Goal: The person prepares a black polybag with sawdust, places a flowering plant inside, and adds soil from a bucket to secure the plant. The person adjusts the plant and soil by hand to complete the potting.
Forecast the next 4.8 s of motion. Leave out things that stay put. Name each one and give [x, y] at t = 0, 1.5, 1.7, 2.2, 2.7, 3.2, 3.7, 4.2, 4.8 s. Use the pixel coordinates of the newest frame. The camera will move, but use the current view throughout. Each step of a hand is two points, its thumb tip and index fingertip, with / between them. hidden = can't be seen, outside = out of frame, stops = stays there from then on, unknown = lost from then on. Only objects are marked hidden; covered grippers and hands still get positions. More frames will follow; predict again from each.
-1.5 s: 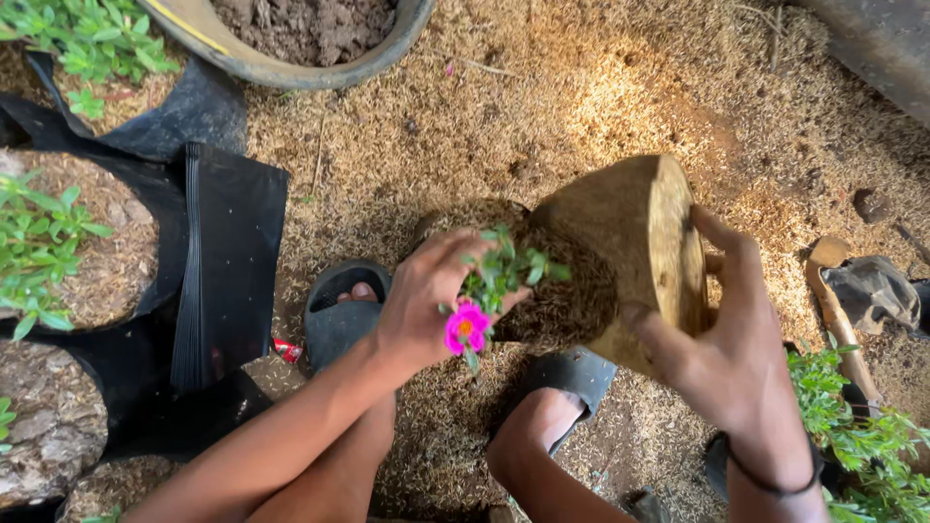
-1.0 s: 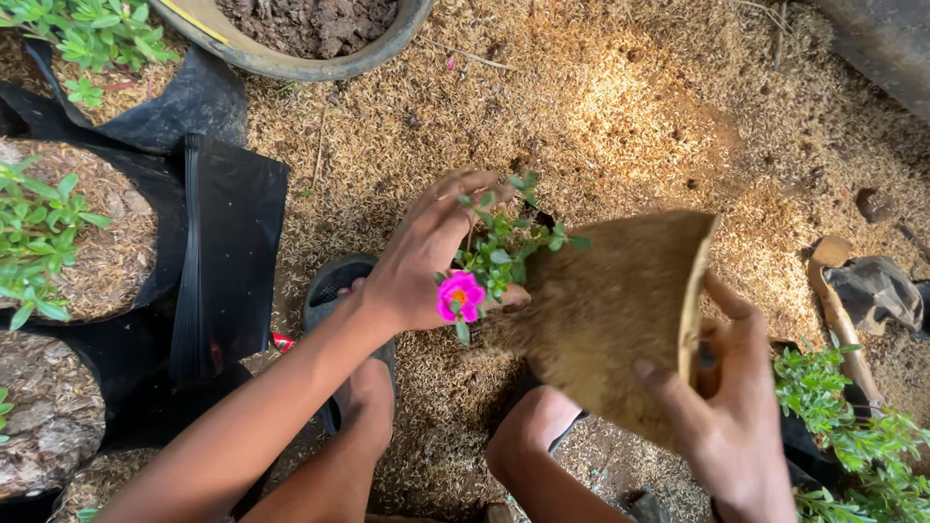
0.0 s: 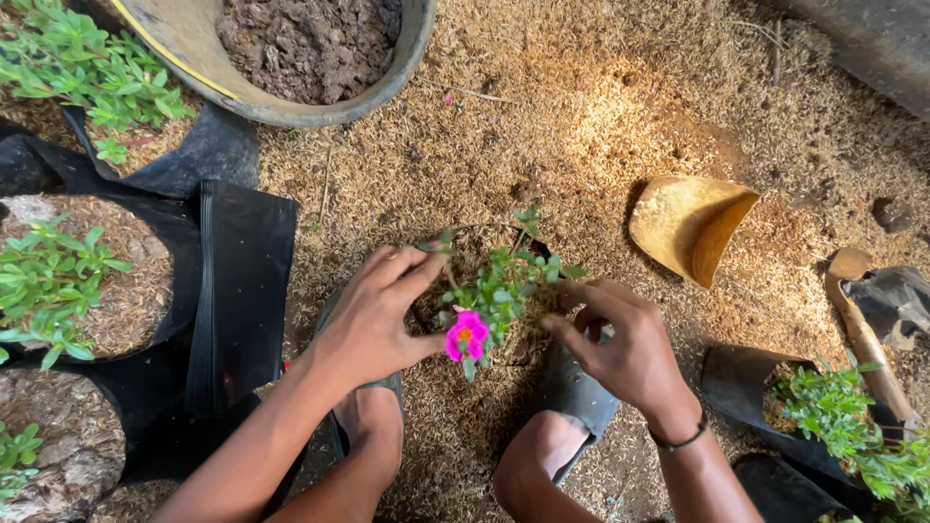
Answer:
black polybag with pink-flowered plant: [491, 295] [483, 297] [475, 286] [488, 281] [481, 278] [484, 291] [486, 324] [480, 309] [490, 305]
left hand: [445, 340]/[445, 254] [456, 241]/[455, 232] [442, 233]/[447, 221] [455, 318]/[452, 268] [439, 299]/[454, 285] [435, 293]/[428, 286] [425, 372]/[444, 353] [418, 358]/[430, 362] [409, 334]/[423, 340]
right hand: [533, 331]/[545, 293] [484, 244]/[504, 232] [478, 242]/[495, 235] [537, 328]/[537, 289] [527, 298]/[514, 286] [501, 310]/[513, 289] [472, 402]/[465, 370] [503, 411]/[475, 355] [512, 396]/[473, 349]

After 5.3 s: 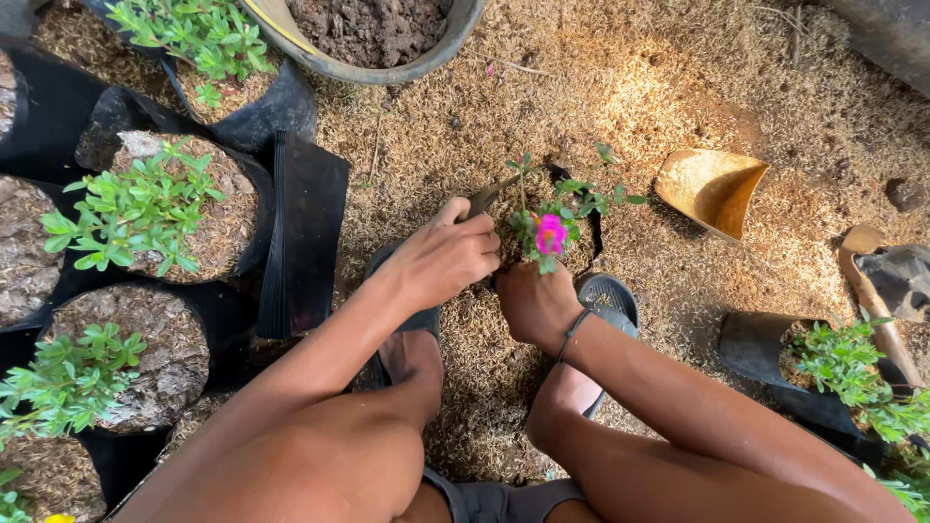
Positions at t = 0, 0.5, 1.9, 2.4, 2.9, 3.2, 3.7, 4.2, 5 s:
black polybag with pink-flowered plant: [542, 227] [546, 220] [537, 225] [534, 240] [540, 225] [537, 214] [536, 238] [526, 241] [527, 213]
left hand: [475, 261]/[479, 269] [483, 233]/[477, 178] [475, 212]/[477, 158] [539, 165]/[543, 172] [516, 181]/[517, 168] [506, 160]/[513, 153] [514, 168]/[493, 200] [492, 213]/[532, 176] [542, 169]/[546, 159]
right hand: [525, 306]/[520, 299] [534, 313]/[505, 239] [538, 320]/[517, 293] [565, 208]/[565, 187] [549, 199]/[539, 170] [530, 175]/[537, 161] [588, 247]/[585, 247] [570, 221]/[581, 219] [571, 218]/[569, 206]

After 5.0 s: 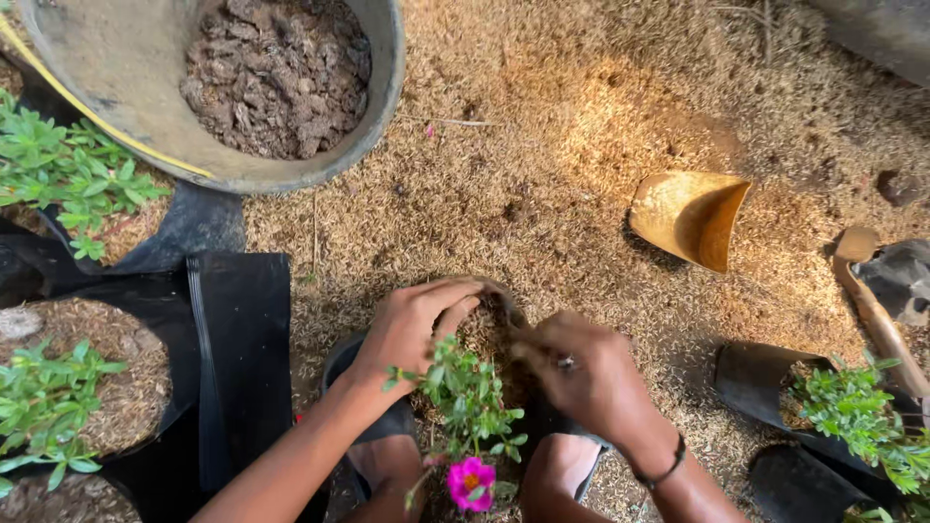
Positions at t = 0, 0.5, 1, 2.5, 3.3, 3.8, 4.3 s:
black polybag with pink-flowered plant: [468, 356] [476, 357] [475, 369] [474, 345] [471, 375] [474, 357] [466, 346]
left hand: [478, 303]/[484, 282] [492, 311]/[505, 309] [499, 302]/[510, 282] [470, 321]/[494, 295] [411, 349]/[405, 353] [497, 297]/[516, 279] [486, 300]/[506, 287]
right hand: [518, 357]/[515, 340] [490, 346]/[519, 309] [502, 339]/[512, 304] [490, 320]/[501, 297] [536, 359]/[543, 368] [515, 344]/[537, 292] [505, 302]/[511, 280]

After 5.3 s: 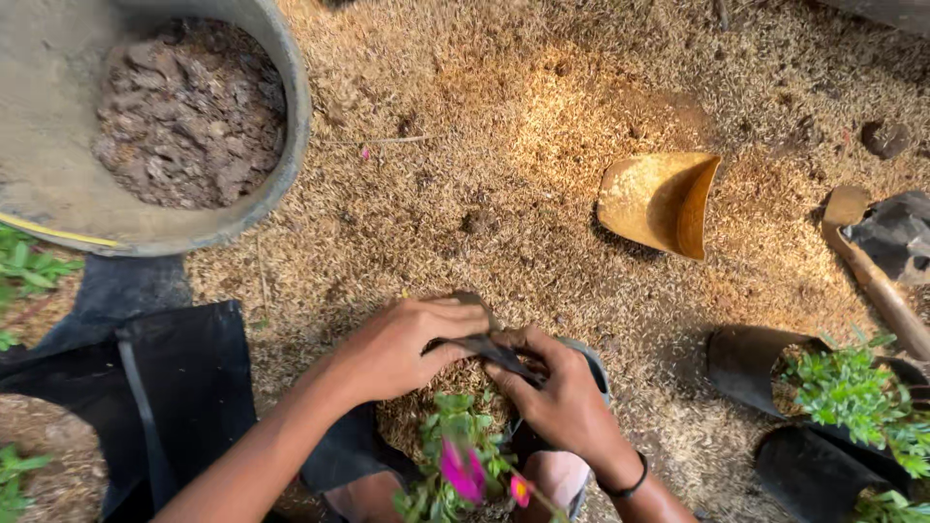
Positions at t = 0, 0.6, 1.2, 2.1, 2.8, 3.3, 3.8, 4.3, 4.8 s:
black polybag with pink-flowered plant: [450, 392] [432, 392] [445, 412] [454, 404] [438, 402] [441, 413] [451, 448] [456, 443] [440, 427]
left hand: [459, 347]/[481, 311] [455, 313]/[460, 287] [374, 377]/[379, 395] [441, 393]/[455, 365] [406, 373]/[418, 334] [424, 381]/[438, 349] [413, 398]/[440, 359] [427, 518]/[464, 422] [432, 479]/[451, 456]
right hand: [487, 370]/[495, 343] [473, 320]/[483, 282] [523, 423]/[524, 430] [475, 404]/[492, 359] [490, 390]/[490, 371] [462, 365]/[469, 342] [470, 395]/[470, 355] [504, 478]/[469, 446] [488, 481]/[469, 409]

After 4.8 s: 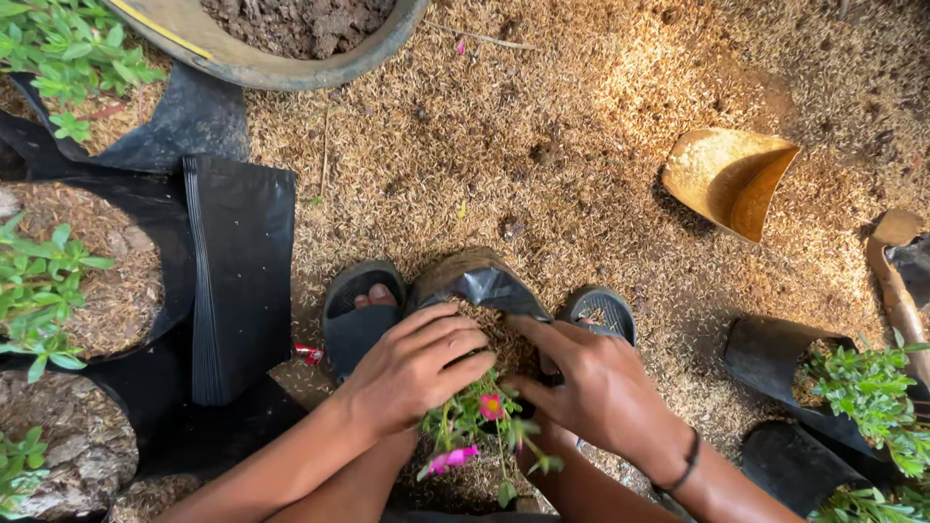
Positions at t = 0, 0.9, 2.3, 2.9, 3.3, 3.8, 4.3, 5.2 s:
black polybag with pink-flowered plant: [480, 331] [482, 316] [488, 313] [490, 309] [464, 321] [475, 347] [481, 334] [491, 302]
left hand: [462, 377]/[486, 359] [459, 372]/[466, 368] [421, 333]/[447, 309] [405, 381]/[401, 318] [511, 282]/[529, 256] [502, 299]/[520, 273] [438, 276]/[460, 247] [444, 309]/[481, 286]
right hand: [516, 392]/[512, 322] [510, 333]/[512, 317] [528, 379]/[518, 344] [571, 347]/[579, 355] [543, 354]/[554, 316] [522, 312]/[541, 285] [576, 313]/[574, 313] [571, 430]/[580, 414]

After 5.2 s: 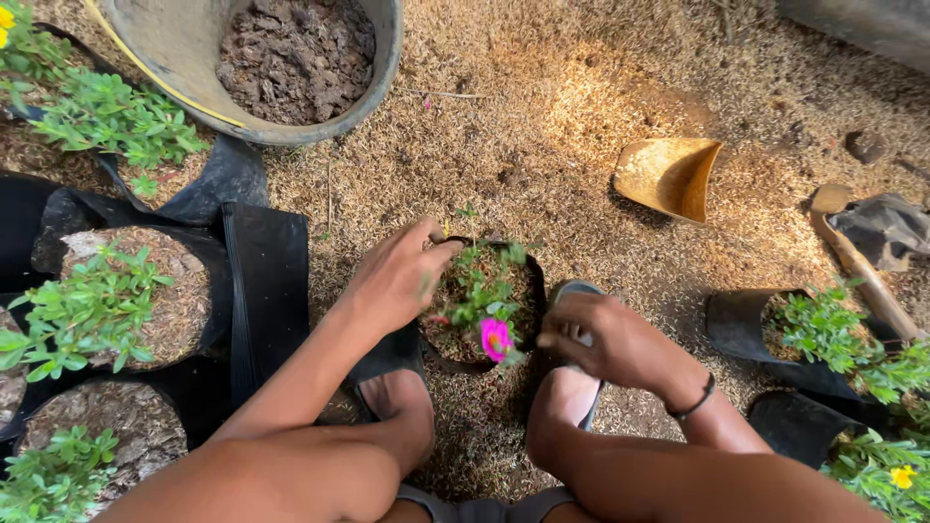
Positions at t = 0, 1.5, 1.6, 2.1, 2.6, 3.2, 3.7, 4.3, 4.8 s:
handful of dark clumpy soil: hidden hidden hidden [249, 85] [235, 50] [589, 92] [609, 248] [502, 259] [491, 264]
left hand: [429, 273]/[456, 249] [278, 173]/[316, 187] [280, 173]/[317, 187] [282, 162]/[315, 176] [273, 161]/[305, 168] [390, 327]/[404, 198] [488, 338]/[508, 270] [481, 330]/[504, 323] [476, 335]/[507, 323]
right hand: [546, 348]/[553, 337] [276, 129]/[240, 61] [253, 122]/[207, 32] [267, 120]/[217, 67] [235, 65]/[206, 35] [579, 88]/[586, 46] [618, 246]/[610, 238] [526, 281]/[518, 241] [489, 270]/[507, 243]

